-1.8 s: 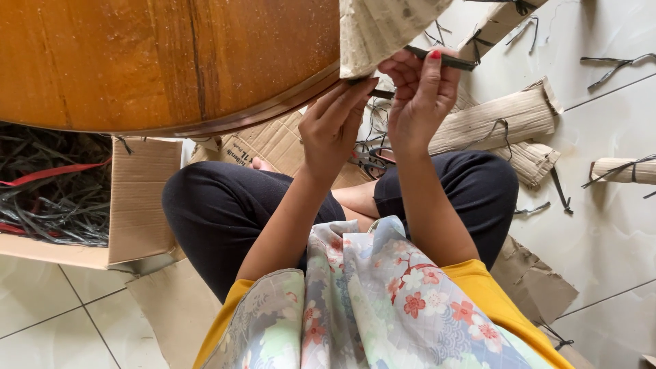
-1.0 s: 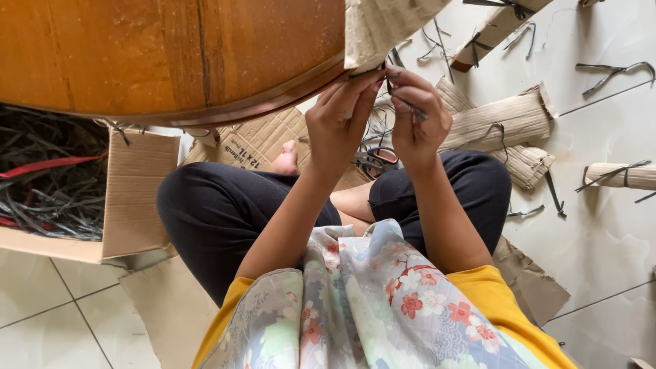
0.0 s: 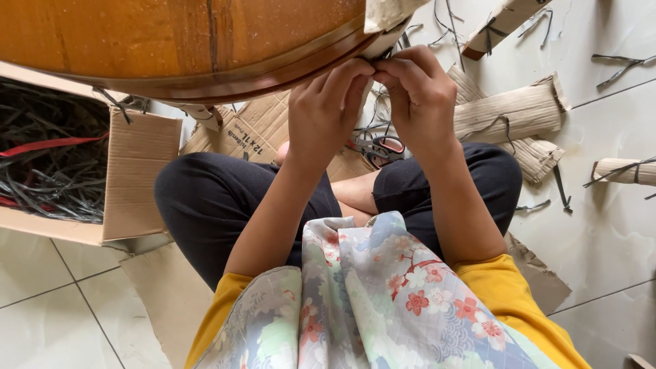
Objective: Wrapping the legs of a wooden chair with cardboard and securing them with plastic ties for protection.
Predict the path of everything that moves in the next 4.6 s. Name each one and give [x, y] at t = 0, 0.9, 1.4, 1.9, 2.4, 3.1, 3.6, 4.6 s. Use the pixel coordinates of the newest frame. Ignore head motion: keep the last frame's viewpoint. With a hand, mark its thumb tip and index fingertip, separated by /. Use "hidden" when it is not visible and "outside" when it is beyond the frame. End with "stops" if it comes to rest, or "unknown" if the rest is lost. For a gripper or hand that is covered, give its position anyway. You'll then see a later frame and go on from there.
black plastic tie: [375, 64] [379, 71] [381, 72] [371, 71] [354, 74] [383, 60] [387, 62] [379, 57]
left hand: [365, 75]/[365, 69] [381, 99]/[378, 82] [357, 79]/[369, 88] [346, 76]/[361, 100] [337, 82]/[344, 72] [359, 75]/[377, 73] [365, 66]/[380, 66] [369, 63]/[371, 62]
right hand: [382, 69]/[378, 64] [395, 86]/[386, 80] [391, 72]/[396, 81] [430, 63]/[425, 77] [412, 33]/[426, 35] [427, 58]/[423, 67] [397, 82]/[397, 90] [387, 56]/[377, 70]

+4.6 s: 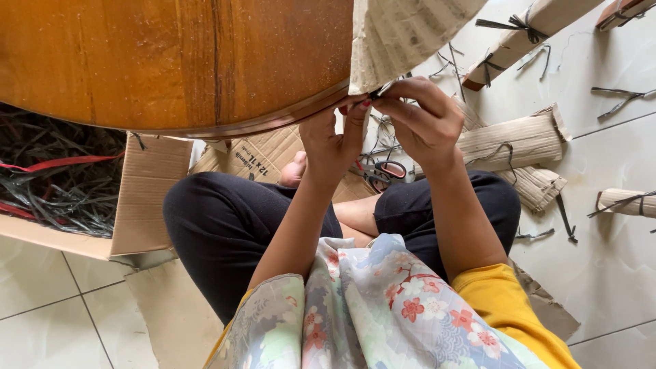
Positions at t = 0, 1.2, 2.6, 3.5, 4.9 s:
black plastic tie: [375, 95] [370, 103] [368, 102] [366, 102] [356, 89]
left hand: [366, 100]/[368, 99] [369, 116]/[345, 97] [365, 112]/[341, 110] [366, 113]/[357, 103] [341, 200]/[340, 188]
right hand: [382, 95]/[373, 106] [387, 90]/[374, 93] [384, 91]/[372, 98] [370, 104]/[372, 106] [369, 168]/[368, 160]

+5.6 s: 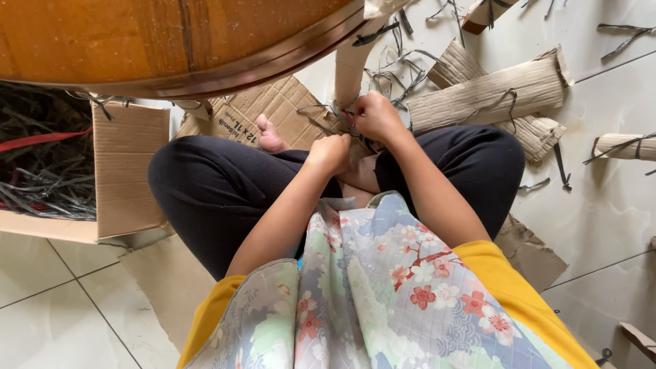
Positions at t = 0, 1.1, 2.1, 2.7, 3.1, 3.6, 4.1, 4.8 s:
thin dark grey plastic tie: [354, 115] [436, 78] [521, 187] [541, 176] [601, 194] [573, 202] [456, 148] outside
left hand: [342, 151]/[342, 147] [353, 135]/[361, 124] [524, 168]/[542, 169] [588, 196]/[589, 199] [589, 196]/[600, 195] [559, 216]/[581, 209] [407, 138]/[408, 148] [298, 56]/[309, 60]
right hand: [357, 118]/[359, 116] [441, 76]/[438, 62] [527, 178]/[527, 172] [537, 188]/[544, 183] [604, 202]/[593, 204] [552, 207]/[555, 208] [510, 156]/[511, 158] outside

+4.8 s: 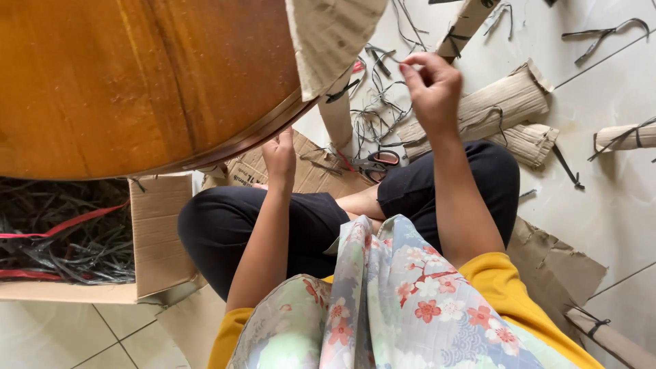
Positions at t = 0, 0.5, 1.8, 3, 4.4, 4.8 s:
thin dark grey plastic tie: [387, 57] [327, 102] [318, 135] [322, 136] [329, 135] [328, 134]
left hand: [288, 126]/[297, 127] [306, 124]/[305, 117] [322, 136]/[324, 129] [329, 149]/[320, 131] [323, 136]/[323, 133] [322, 135]/[307, 126]
right hand: [401, 67]/[400, 64] [345, 91]/[337, 87] [325, 154]/[322, 154] [328, 133]/[322, 129] [340, 142]/[339, 136] [339, 141]/[339, 139]

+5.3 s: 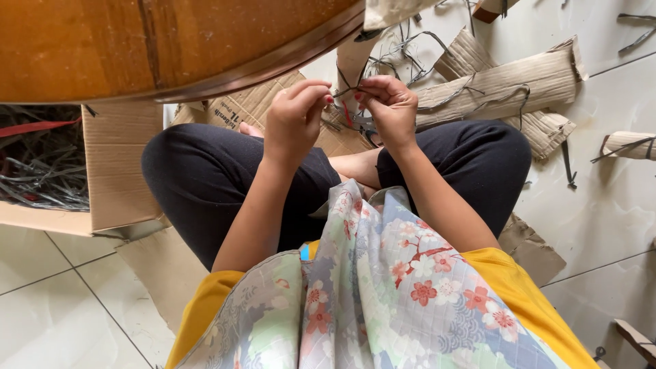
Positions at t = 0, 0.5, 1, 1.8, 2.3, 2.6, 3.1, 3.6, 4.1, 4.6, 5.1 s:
thin dark grey plastic tie: [351, 89] [349, 87] [357, 68] [363, 73] [360, 79] [365, 78] [362, 80] [356, 76] stops
left hand: [333, 94]/[333, 98] [322, 67]/[332, 69] [311, 71]/[315, 78] [359, 86]/[358, 76] [363, 81]/[359, 74] [366, 84]/[361, 73] [361, 86]/[354, 75] [361, 85]/[357, 74] [354, 86]/[353, 74] [352, 92]/[352, 81] [352, 96]/[351, 82]
right hand: [355, 94]/[362, 87] [358, 109]/[351, 107] [374, 76]/[370, 72] [374, 73]/[377, 84] [352, 110]/[359, 113] [379, 76]/[380, 74] [368, 85]/[368, 81] [356, 77]/[363, 73] [358, 74]/[375, 66] [357, 76]/[362, 74] [359, 80]/[355, 73]

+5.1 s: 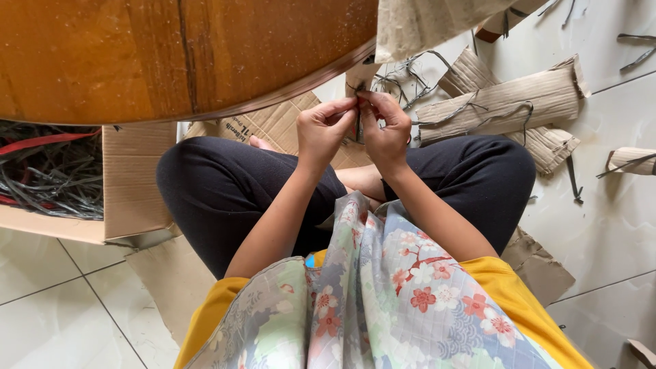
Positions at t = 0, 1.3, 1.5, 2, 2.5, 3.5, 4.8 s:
open cardboard box of plastic ties: [74, 179] [74, 179] [74, 179] [74, 179] [74, 179] [74, 179] [48, 226]
left hand: [354, 113]/[354, 100] [350, 104]/[349, 95] [346, 98]/[346, 89] [351, 127]/[345, 102] outside/[384, 364] [112, 367]/[95, 333] [167, 278]/[173, 256]
right hand: [361, 99]/[357, 91] [358, 103]/[360, 98] [369, 97]/[368, 93] [378, 124]/[385, 106] [364, 167]/[364, 151] [127, 238]/[94, 236] [157, 250]/[106, 252]

